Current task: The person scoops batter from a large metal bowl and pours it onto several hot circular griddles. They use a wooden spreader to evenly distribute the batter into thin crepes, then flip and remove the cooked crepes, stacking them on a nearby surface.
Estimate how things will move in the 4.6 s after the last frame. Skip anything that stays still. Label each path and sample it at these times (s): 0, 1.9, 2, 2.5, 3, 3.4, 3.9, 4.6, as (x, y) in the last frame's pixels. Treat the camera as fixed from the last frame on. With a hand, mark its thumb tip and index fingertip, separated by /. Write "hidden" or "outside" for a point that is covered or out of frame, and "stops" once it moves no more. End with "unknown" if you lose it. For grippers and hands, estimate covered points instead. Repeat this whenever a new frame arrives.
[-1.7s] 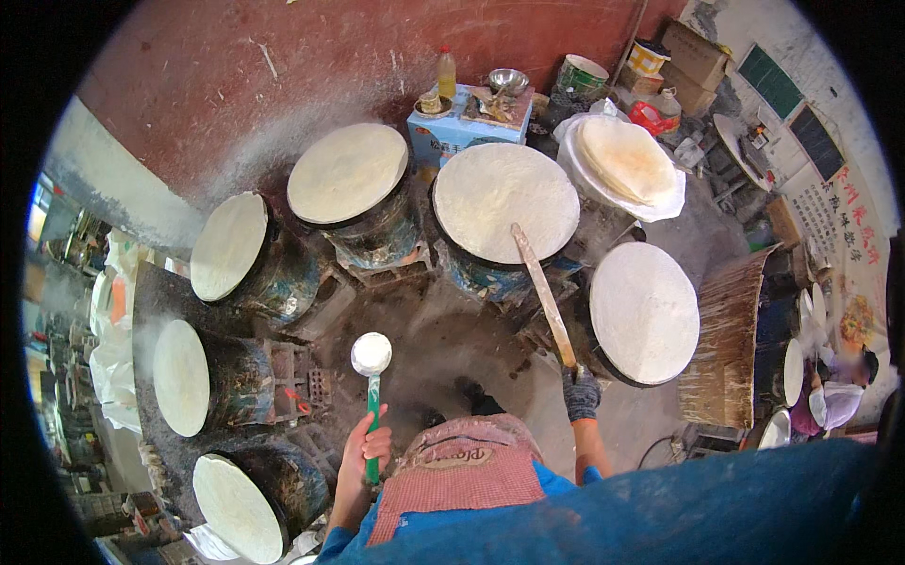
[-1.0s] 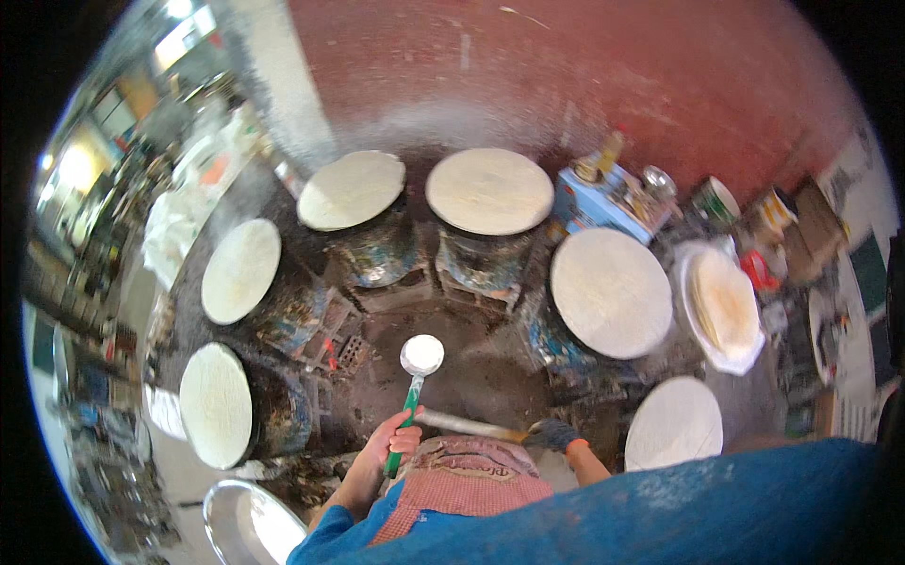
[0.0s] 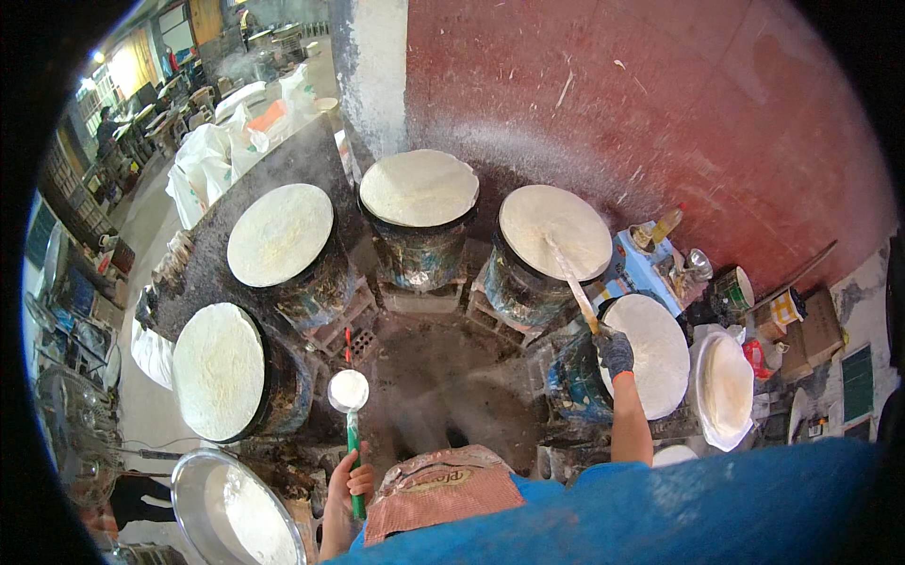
green-handled metal ladle: (352, 431) (307, 479) (314, 474) (327, 474) (325, 478) (337, 480) (342, 478) (332, 478)
long wooden spreader: (575, 290) (349, 355) (347, 356) (343, 356) (338, 357) (294, 400) (290, 443) (212, 424)
thin round crepe: (218, 371) (218, 371) (218, 371) (218, 371) (218, 371) (218, 371) (216, 371) (200, 373)
left hand: (350, 453)/(361, 444) (319, 489)/(320, 479) (326, 484)/(327, 474) (340, 483)/(340, 474) (340, 486)/(338, 476) (353, 489)/(351, 476) (357, 485)/(358, 480) (344, 483)/(345, 481)
right hand: (595, 339)/(597, 327) (417, 355)/(414, 344) (416, 347)/(412, 336) (411, 336)/(406, 325) (408, 340)/(403, 330) (351, 351)/(339, 345) (276, 369)/(271, 370) (227, 352)/(223, 347)

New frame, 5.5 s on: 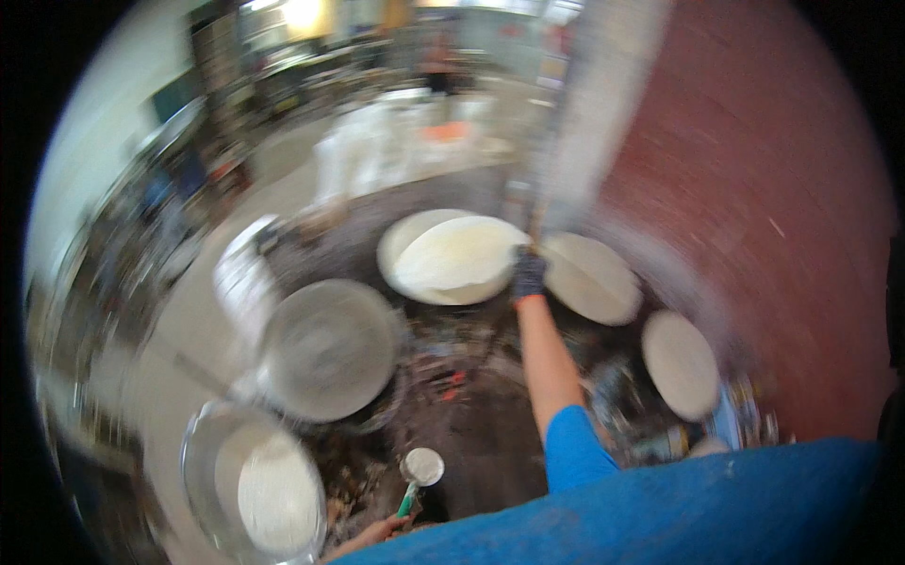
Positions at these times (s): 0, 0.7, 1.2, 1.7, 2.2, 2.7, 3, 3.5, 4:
green-handled metal ladle: (410, 494) (608, 508) (619, 513) (598, 523) outside (278, 539) (276, 536) hidden (189, 546)
long wooden spreader: (536, 226) (723, 505) outside outside (435, 433) (291, 497) (308, 509) (149, 439) (251, 497)
thin round crepe: (460, 256) (776, 495) (746, 534) hidden hidden hidden hidden hidden hidden
left hand: (405, 516)/(412, 515) (605, 516)/(604, 520) (621, 513)/(620, 518) (593, 533)/(596, 536) outside (292, 542)/(291, 543) (284, 537)/(287, 543) unknown
right hand: (518, 253)/(517, 252) (772, 535)/(769, 535) outside (748, 508)/(750, 507) (523, 459)/(520, 448) (329, 488)/(330, 476) (350, 504)/(354, 489) (244, 465)/(244, 442) (325, 501)/(324, 492)

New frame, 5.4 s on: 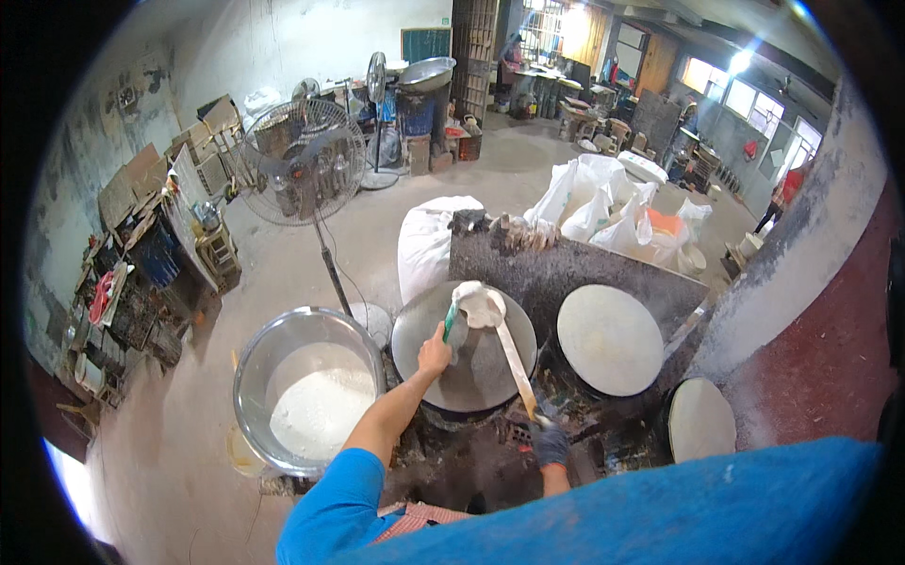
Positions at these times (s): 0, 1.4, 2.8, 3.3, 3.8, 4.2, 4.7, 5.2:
green-handled metal ladle: (450, 319) (373, 402) (372, 437) (348, 464) (347, 475) (334, 481) (313, 474) (309, 479)
long wooden spreader: (513, 360) (514, 330) (449, 355) (453, 368) (455, 379) (442, 367) (454, 409) (433, 395)
left hand: (444, 344)/(445, 321) (368, 442)/(360, 414) (377, 474)/(363, 448) (369, 497)/(347, 475) (369, 508)/(346, 489) (353, 517)/(334, 493) (319, 506)/(309, 481) (313, 513)/(315, 492)
right hand: (531, 425)/(535, 420) (507, 385)/(508, 383) (511, 370)/(506, 368) (524, 374)/(520, 372) (527, 369)/(522, 368) (518, 366)/(512, 365) (475, 471)/(479, 462) (458, 460)/(469, 457)

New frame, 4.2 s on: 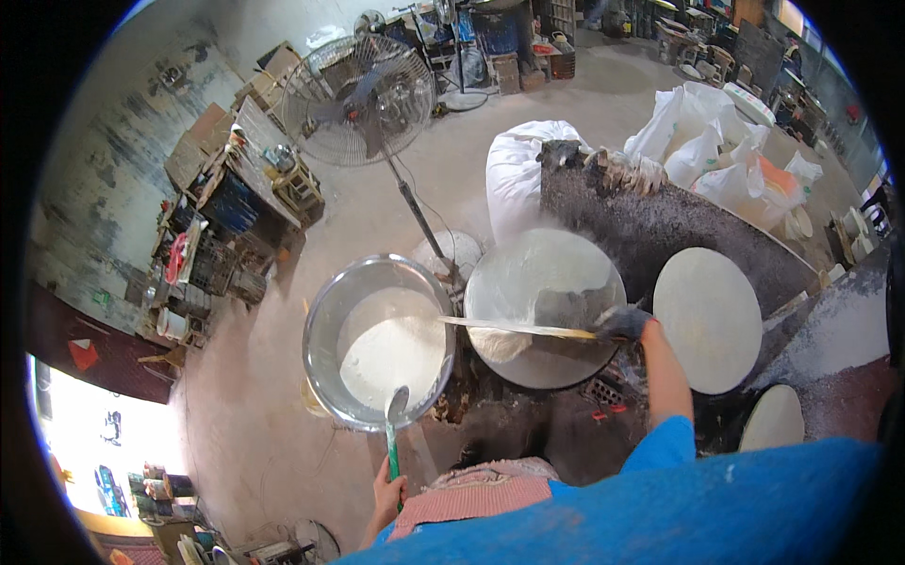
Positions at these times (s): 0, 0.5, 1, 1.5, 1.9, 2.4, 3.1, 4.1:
green-handled metal ladle: (392, 442) (372, 434) (366, 441) (384, 438) (410, 442) (440, 439) (408, 422) (485, 354)
long wooden spreader: (520, 328) (528, 376) (507, 360) (545, 375) (579, 380) (605, 295) (548, 346) (589, 369)
left hand: (405, 480)/(391, 453) (374, 466)/(369, 439) (366, 474)/(372, 452) (380, 471)/(391, 452) (404, 474)/(417, 455) (430, 472)/(443, 456) (403, 454)/(411, 437) (496, 383)/(490, 373)
right hand: (604, 337)/(598, 334) (537, 446)/(543, 435) (522, 433)/(535, 429) (558, 426)/(564, 418) (581, 432)/(583, 424) (617, 362)/(620, 356) (562, 413)/(561, 409) (595, 436)/(603, 429)

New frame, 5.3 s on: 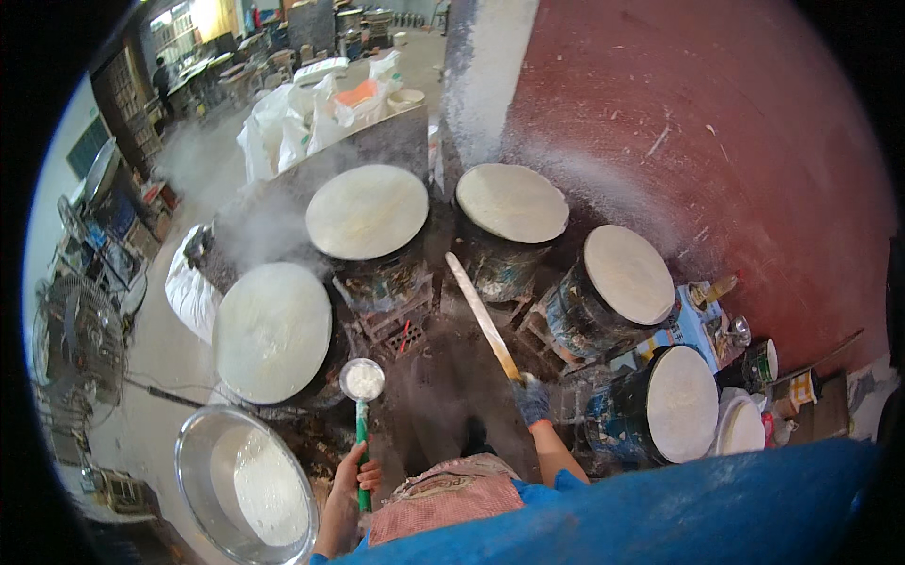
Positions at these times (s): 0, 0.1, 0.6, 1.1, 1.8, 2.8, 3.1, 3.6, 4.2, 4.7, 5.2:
green-handled metal ladle: (362, 422) (389, 409) (500, 352) (554, 405) (566, 479) (546, 416) (552, 427) (573, 423) (595, 411) (519, 447) (273, 517)
long wooden spreader: (484, 319) (513, 322) (594, 349) (633, 504) (649, 488) (619, 440) (667, 371) (799, 462) (756, 488) (657, 335) (283, 470)
thin round crepe: (683, 403) (683, 403) (683, 403) (683, 403) (683, 403) (680, 406) (692, 388) (757, 423) (746, 447) stops
left hand: (361, 445)/(370, 439) (383, 427)/(394, 422) (481, 366)/(497, 369) (537, 405)/(547, 412) (554, 485)/(561, 489) (532, 428)/(545, 429) (540, 437)/(554, 438) (566, 427)/(579, 430) (585, 418)/(595, 422) (520, 455)/(529, 449) (291, 526)/(291, 524)
right hand: (512, 381)/(516, 376) (534, 387)/(540, 383) (588, 416)/(593, 416) (581, 542)/(580, 547) (615, 550)/(624, 547) (668, 460)/(669, 455) (705, 418)/(708, 414) (762, 466)/(759, 468) (727, 492)/(721, 497) (665, 387)/(663, 387) (310, 455)/(316, 441)

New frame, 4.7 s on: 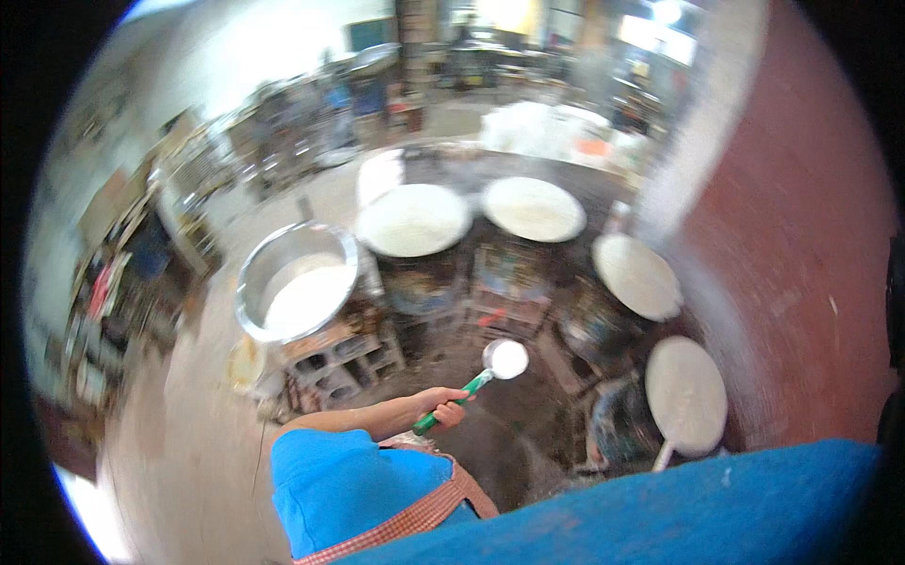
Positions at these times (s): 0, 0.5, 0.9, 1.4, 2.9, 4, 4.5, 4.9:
green-handled metal ladle: (471, 387) (291, 309) (293, 328) (236, 191) (552, 401) (679, 493) (620, 442) (615, 444)
long wooden spreader: (665, 453) (332, 285) (326, 301) (297, 199) (524, 482) (645, 552) outside outside
left hand: (466, 393)/(476, 398) (294, 322)/(295, 324) (296, 331)/(297, 336) (234, 201)/(239, 201) (545, 396)/(547, 407) (654, 484)/(679, 483) (595, 428)/(617, 431) (587, 432)/(610, 433)
right hand: (633, 506)/(633, 509) (357, 287)/(369, 285) (354, 309)/(366, 307) (332, 234)/(342, 227) (457, 543)/(463, 550) (590, 559)/(588, 564) (579, 559)/(579, 561) (577, 564)/(575, 564)

